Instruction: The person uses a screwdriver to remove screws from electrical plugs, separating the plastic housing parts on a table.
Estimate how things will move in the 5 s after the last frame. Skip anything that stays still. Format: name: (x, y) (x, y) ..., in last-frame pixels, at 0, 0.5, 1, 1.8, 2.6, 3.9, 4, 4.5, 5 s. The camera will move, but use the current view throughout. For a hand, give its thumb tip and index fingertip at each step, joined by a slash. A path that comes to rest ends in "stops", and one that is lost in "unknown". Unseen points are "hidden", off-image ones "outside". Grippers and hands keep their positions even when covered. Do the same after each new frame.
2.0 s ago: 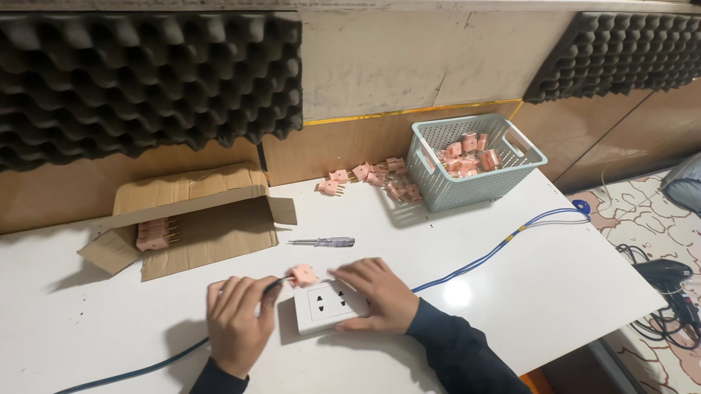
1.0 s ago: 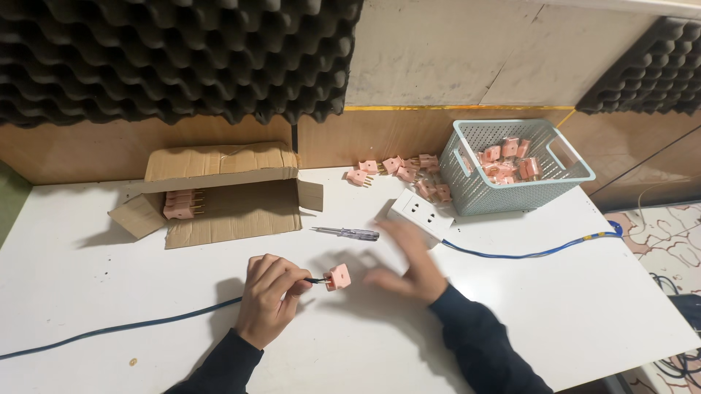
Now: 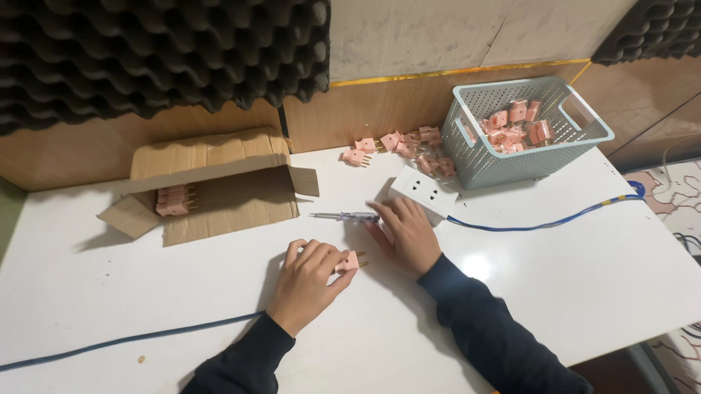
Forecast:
clear-handled screwdriver: (350, 217) (392, 206) (367, 249) (363, 254) (363, 259) (358, 254) stops
left hand: (346, 261)/(339, 269) (358, 283)/(347, 266) (362, 280)/(343, 273) (360, 283)/(344, 272) stops
right hand: (369, 222)/(368, 203) (394, 193)/(390, 186) (370, 245)/(367, 234) (364, 255)/(363, 234) (365, 261)/(361, 246) (362, 251)/(357, 241) stops

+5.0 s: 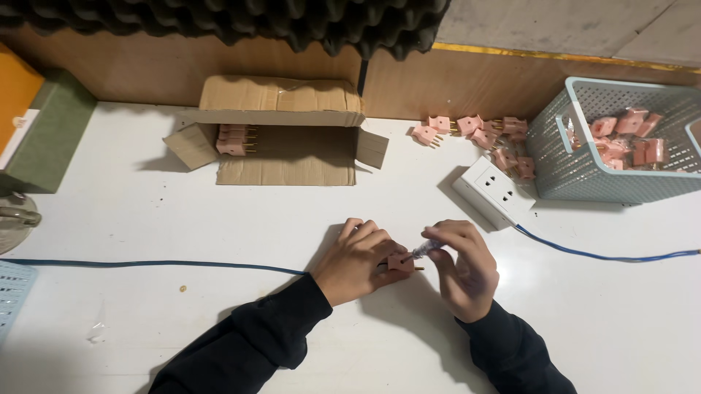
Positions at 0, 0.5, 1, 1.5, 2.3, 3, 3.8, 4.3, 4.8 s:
clear-handled screwdriver: (422, 250) (423, 248) (428, 249) (430, 250) (431, 247) (447, 243) (432, 251) (432, 247) (461, 228)
pink plug with cable: (401, 263) (399, 262) (399, 261) (399, 260) (399, 258) (398, 252) (400, 250) (398, 247) (389, 221)
left hand: (410, 278)/(401, 257) (408, 277)/(402, 253) (404, 274)/(401, 253) (405, 272)/(401, 250) (406, 270)/(402, 249) (403, 266)/(401, 243) (399, 263)/(399, 228) (393, 264)/(398, 229) (388, 230)/(390, 204)
right hand: (433, 247)/(428, 228) (429, 248)/(428, 228) (430, 252)/(424, 230) (433, 252)/(428, 227) (428, 253)/(428, 226) (444, 246)/(452, 222) (406, 267)/(411, 242) (406, 262)/(412, 239) (447, 228)/(444, 206)

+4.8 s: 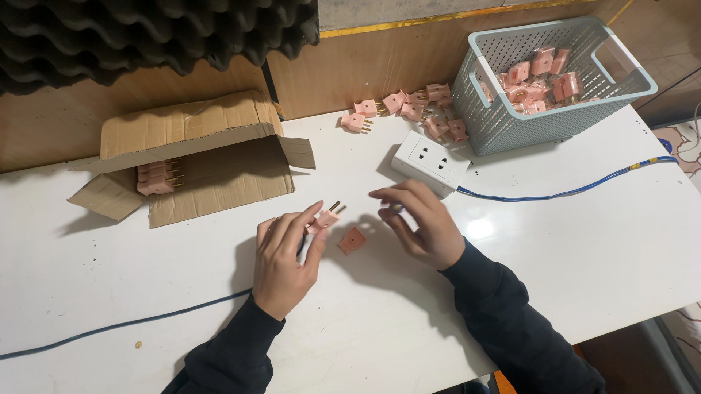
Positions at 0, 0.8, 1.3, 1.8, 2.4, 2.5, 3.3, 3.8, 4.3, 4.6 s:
clear-handled screwdriver: (394, 209) (369, 212) (379, 217) (370, 226) (369, 232) (368, 229) (383, 214) (386, 209) stops
pink plug with cable: (324, 221) (323, 223) (330, 228) (323, 224) (323, 222) (322, 222) (336, 240) (348, 254) stops
pink plug cover: (352, 241) (345, 223) (341, 210) stops
small dark screw: hidden hidden (342, 263) (342, 263) (345, 256) (344, 249) hidden hidden hidden hidden
tiny metal nut: hidden (350, 249) (350, 249) (345, 242) (314, 221) stops
left hand: (326, 230)/(321, 204) (320, 231)/(322, 210) (323, 234)/(323, 218) (314, 229)/(314, 213) (312, 228)/(311, 214) (312, 228)/(311, 214) (342, 251)/(336, 218) (350, 267)/(349, 238) (351, 273)/(354, 238) (338, 268)/(341, 240)
right hand: (382, 213)/(373, 192) (366, 215)/(366, 209) (383, 206)/(377, 209) (369, 220)/(366, 221) (366, 228)/(361, 227) (368, 223)/(363, 223) (392, 197)/(385, 204) (394, 195)/(387, 200) stops

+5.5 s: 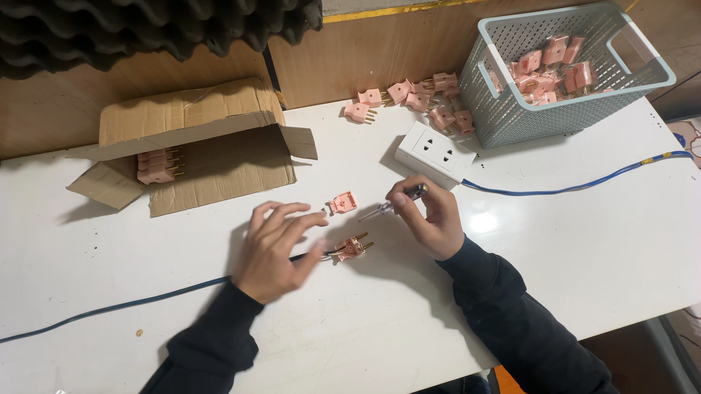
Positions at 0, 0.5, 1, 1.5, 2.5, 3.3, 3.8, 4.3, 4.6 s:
clear-handled screwdriver: (389, 205) (377, 228) (372, 223) (370, 226) (366, 231) (365, 236) stops
left hand: (322, 244)/(326, 223) (358, 255)/(345, 247) (358, 256)/(347, 242) stops
right hand: (397, 193)/(390, 196) (374, 221)/(377, 225) (374, 226)/(373, 189) (377, 223)/(366, 196) (380, 226)/(363, 208) (368, 240)/(358, 219) (369, 241)/(360, 218) (367, 241)/(357, 217) (364, 245)/(358, 228)

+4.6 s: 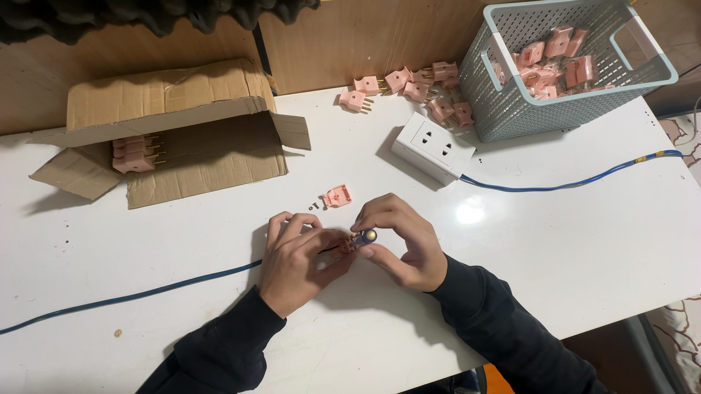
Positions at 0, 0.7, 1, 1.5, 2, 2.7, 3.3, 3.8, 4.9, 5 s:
clear-handled screwdriver: (363, 239) (392, 201) (379, 211) (371, 217) (366, 223) (361, 225) stops
left hand: (355, 256)/(345, 241) (309, 224)/(294, 208) (310, 222)/(296, 196) (355, 256)/(343, 237) stops
right hand: (362, 244)/(355, 226) (418, 194)/(419, 173) (390, 205)/(395, 187) (376, 217)/(382, 199) (370, 223)/(378, 204) (377, 220)/(363, 203) (364, 232)/(360, 205) (367, 229)/(360, 210) stops

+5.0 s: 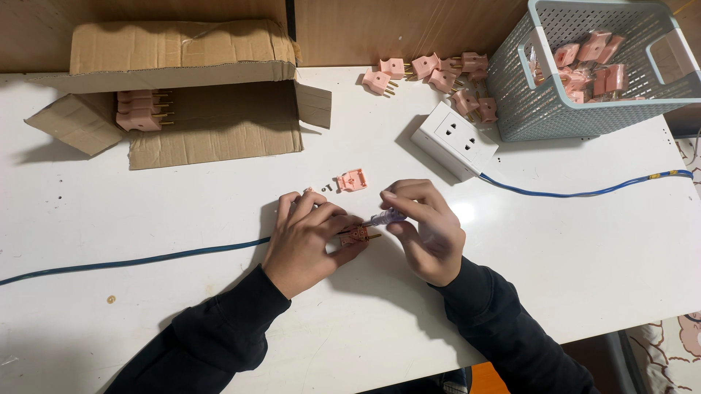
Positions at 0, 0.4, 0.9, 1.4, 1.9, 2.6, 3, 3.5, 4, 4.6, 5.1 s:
right hand: (393, 221)/(387, 194) (386, 222)/(386, 192) (400, 211)/(390, 190) (398, 214)/(389, 181) (405, 211)/(408, 189) (392, 222)/(390, 207) (389, 228)/(380, 202) (399, 224)/(386, 196) (390, 222)/(385, 195) (408, 214)/(391, 192) (401, 222)/(388, 195)

